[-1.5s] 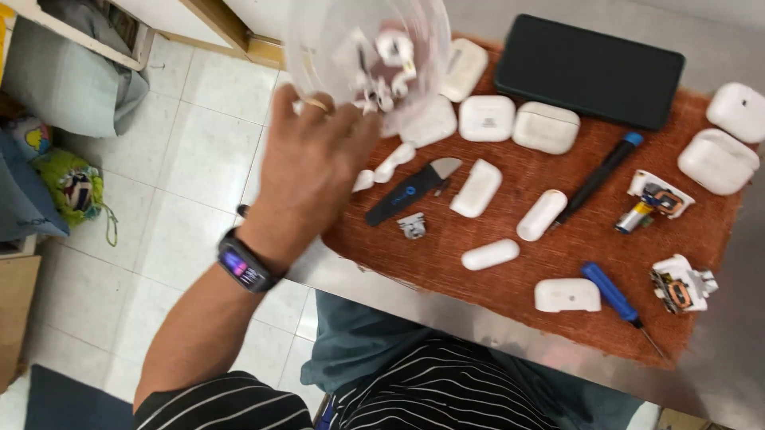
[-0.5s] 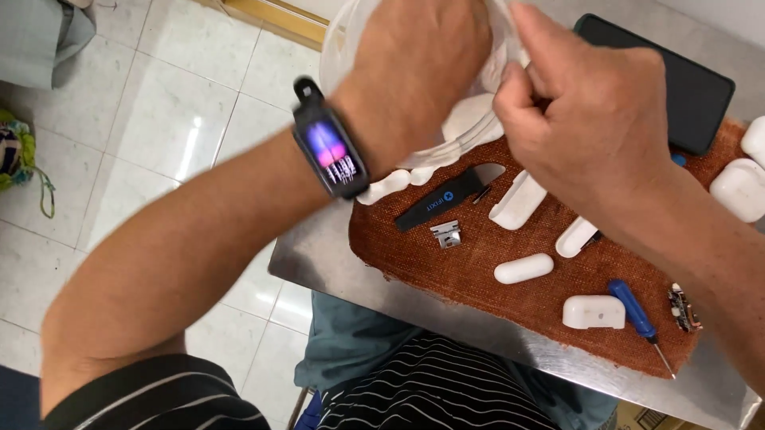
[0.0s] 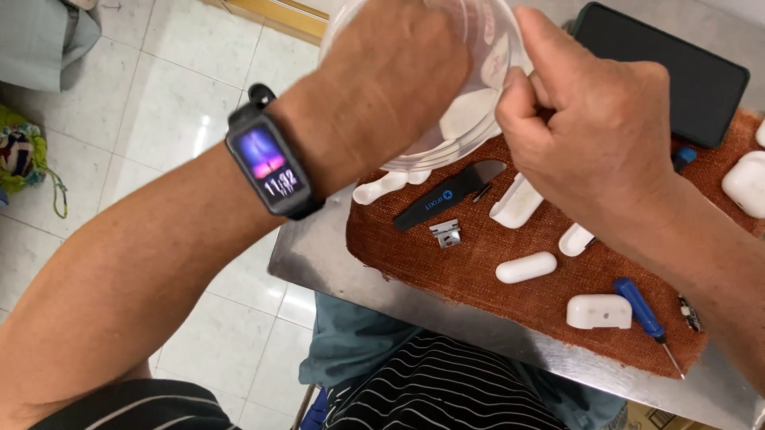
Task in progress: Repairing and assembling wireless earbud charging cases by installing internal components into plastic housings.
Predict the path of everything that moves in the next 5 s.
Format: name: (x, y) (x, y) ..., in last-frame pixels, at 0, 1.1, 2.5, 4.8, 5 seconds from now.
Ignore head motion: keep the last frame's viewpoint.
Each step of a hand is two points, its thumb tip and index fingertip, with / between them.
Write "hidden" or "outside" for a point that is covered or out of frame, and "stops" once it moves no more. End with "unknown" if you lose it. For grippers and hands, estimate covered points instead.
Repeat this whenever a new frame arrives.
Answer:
clear plastic tub: (424, 86) (422, 87) (422, 91) (550, 33) (550, 33)
left hand: (432, 79)/(427, 81) (415, 72)/(434, 77) (406, 75)/(414, 80) (702, 217)/(730, 196) (693, 239)/(741, 177)
right hand: (542, 74)/(506, 51) (528, 68)/(489, 32) (525, 79)/outside unknown

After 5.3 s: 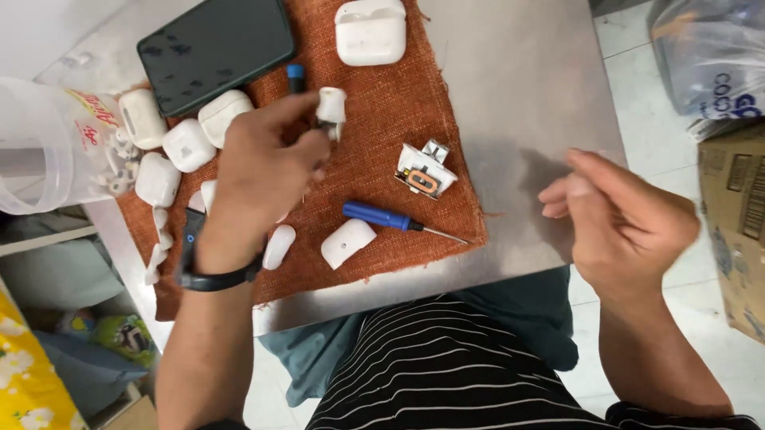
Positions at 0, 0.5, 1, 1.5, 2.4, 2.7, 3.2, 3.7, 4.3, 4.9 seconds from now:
white case insert with battery: (330, 112) (340, 114) (357, 137) (358, 150) stops
closed white earbud case: (371, 32) (371, 32) (371, 32) (372, 40) (378, 40) (386, 75) (388, 77) (383, 47) (387, 66) (387, 66)
left hand: (319, 140)/(338, 134) (356, 109)/(330, 133) (349, 146)/(347, 132) (302, 149)/(285, 117) (297, 145)/(275, 118) (318, 36)/outside outside unknown
right hand: (576, 179)/(571, 158) (558, 173)/(550, 153) (438, 111)/(427, 67) (382, 48)/(372, 30) (387, 47)/(366, 20) (390, 98)/(377, 76) (397, 101)/(382, 66) (385, 63)/(375, 25) (475, 187)/(483, 122) (446, 188)/(440, 154)

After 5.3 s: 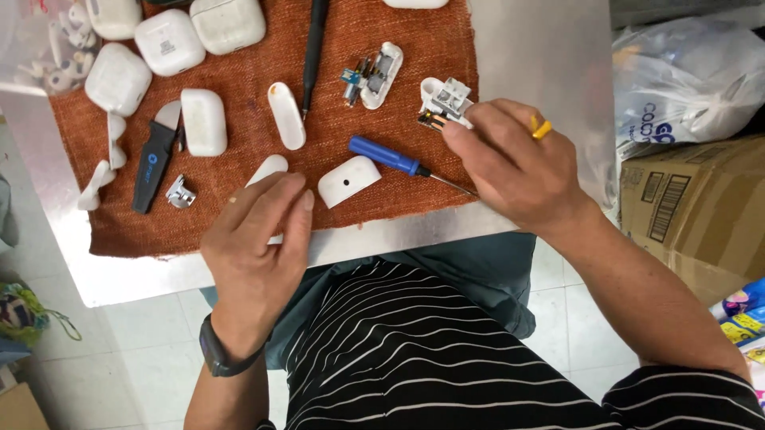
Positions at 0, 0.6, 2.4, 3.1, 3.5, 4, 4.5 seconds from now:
white case insert with copper coil: (446, 103) (447, 105) (427, 100) (419, 112) stops
hollow white case housing: (349, 180) (349, 180) (349, 180) (327, 200) (317, 215) (306, 223) (285, 235)
left hand: (305, 194)/(304, 180) (407, 161)/(425, 86) (306, 126)/(278, 136) (307, 213)/(306, 193) (256, 250)/(287, 219) (294, 268)/(304, 246) (267, 264)/(274, 259)
right hand: (469, 120)/(453, 130) (465, 128)/(484, 59) (461, 120)/(447, 67) (379, 219)/(376, 194) (321, 221)/(318, 186) (307, 234)/(304, 197) (293, 262)/(284, 220)

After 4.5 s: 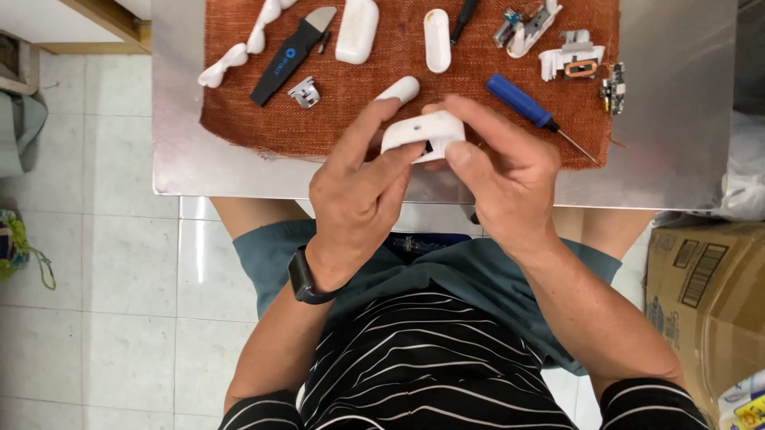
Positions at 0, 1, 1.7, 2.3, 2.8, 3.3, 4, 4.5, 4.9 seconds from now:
hollow white case housing: (423, 135) (419, 168) (411, 165) (425, 152) (423, 147) (426, 162) (428, 150) (427, 157) (432, 158)
left hand: (410, 149)/(423, 143) (403, 179)/(411, 169) (407, 172)/(413, 166) (426, 165)/(407, 154) (426, 167)/(427, 154) (435, 174)/(427, 163) (429, 170)/(415, 164) (420, 165)/(424, 179) (420, 158)/(435, 173)
right hand: (450, 143)/(448, 103) (447, 186)/(451, 139) (429, 190)/(440, 145) (444, 177)/(456, 134) (441, 167)/(448, 126) (445, 163)/(442, 138) (449, 165)/(451, 125) (431, 146)/(433, 143) (440, 140)/(435, 135)

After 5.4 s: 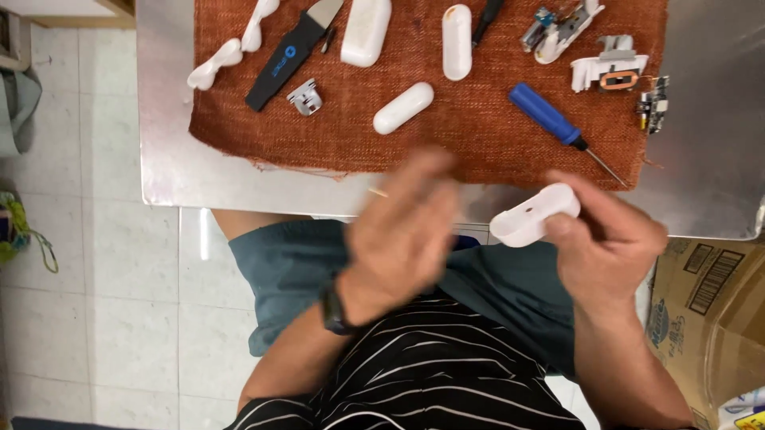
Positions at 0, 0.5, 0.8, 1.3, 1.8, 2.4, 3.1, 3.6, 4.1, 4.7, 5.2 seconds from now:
white case insert with battery: (562, 31) (562, 31) (562, 31) (562, 31) (562, 31) (562, 31) (562, 31) (562, 31) (557, 27) (541, 29) (541, 29)
hollow white case housing: (534, 215) (479, 157) (478, 155) (497, 154) (458, 222) (471, 229) (468, 261) (631, 199) (688, 171) (486, 155) (471, 146)
white oval case lid: (403, 107) (377, 106) (376, 105) (395, 106) (395, 108) (397, 110) (392, 108) hidden hidden (384, 110) (442, 138)
left hand: (447, 203)/(451, 178) (365, 117)/(364, 87) (375, 129)/(364, 95) (422, 131)/(403, 93) (402, 119)/(403, 101) (403, 125)/(398, 108) (394, 122)/(394, 98) (559, 61)/outside (532, 46)/outside (388, 130)/(388, 101) (439, 159)/(432, 118)
right hand: (550, 207)/(561, 175) (488, 163)/(505, 121) (478, 175)/(512, 121) (493, 172)/(515, 137) (463, 232)/(481, 203) (481, 238)/(478, 215) (478, 271)/(484, 244) (647, 216)/(677, 175) (721, 191)/(729, 143) (506, 164)/(510, 115) (478, 148)/(482, 101)

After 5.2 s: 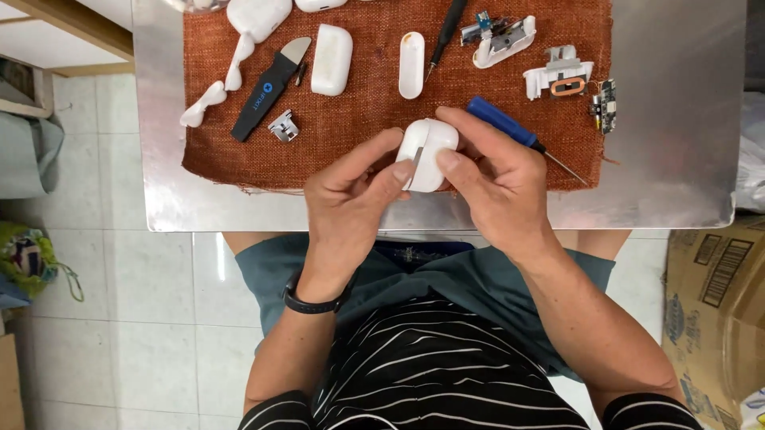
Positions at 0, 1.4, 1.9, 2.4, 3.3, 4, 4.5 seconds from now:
white case insert with copper coil: (559, 75) (559, 75) (559, 75) (559, 75) (559, 75) (562, 84) (577, 93)
hollow white case housing: (438, 155) (451, 157) (454, 158) (455, 157) (630, 191) (695, 129) (620, 155)
white oval case lid: (411, 150) (420, 149) (426, 151) (424, 154) (384, 142) hidden hidden
left hand: (406, 170)/(398, 133) (421, 163)/(420, 128) (427, 169)/(424, 133) (425, 172)/(424, 136) (390, 143)/(377, 123) (527, 91)/(559, 50) (554, 93)/(551, 106)
right hand: (442, 157)/(445, 114) (449, 174)/(428, 185) (447, 178)/(428, 182) (447, 175)/(428, 178) (600, 199)/(634, 163) (671, 146)/(718, 112) (613, 173)/(627, 123)

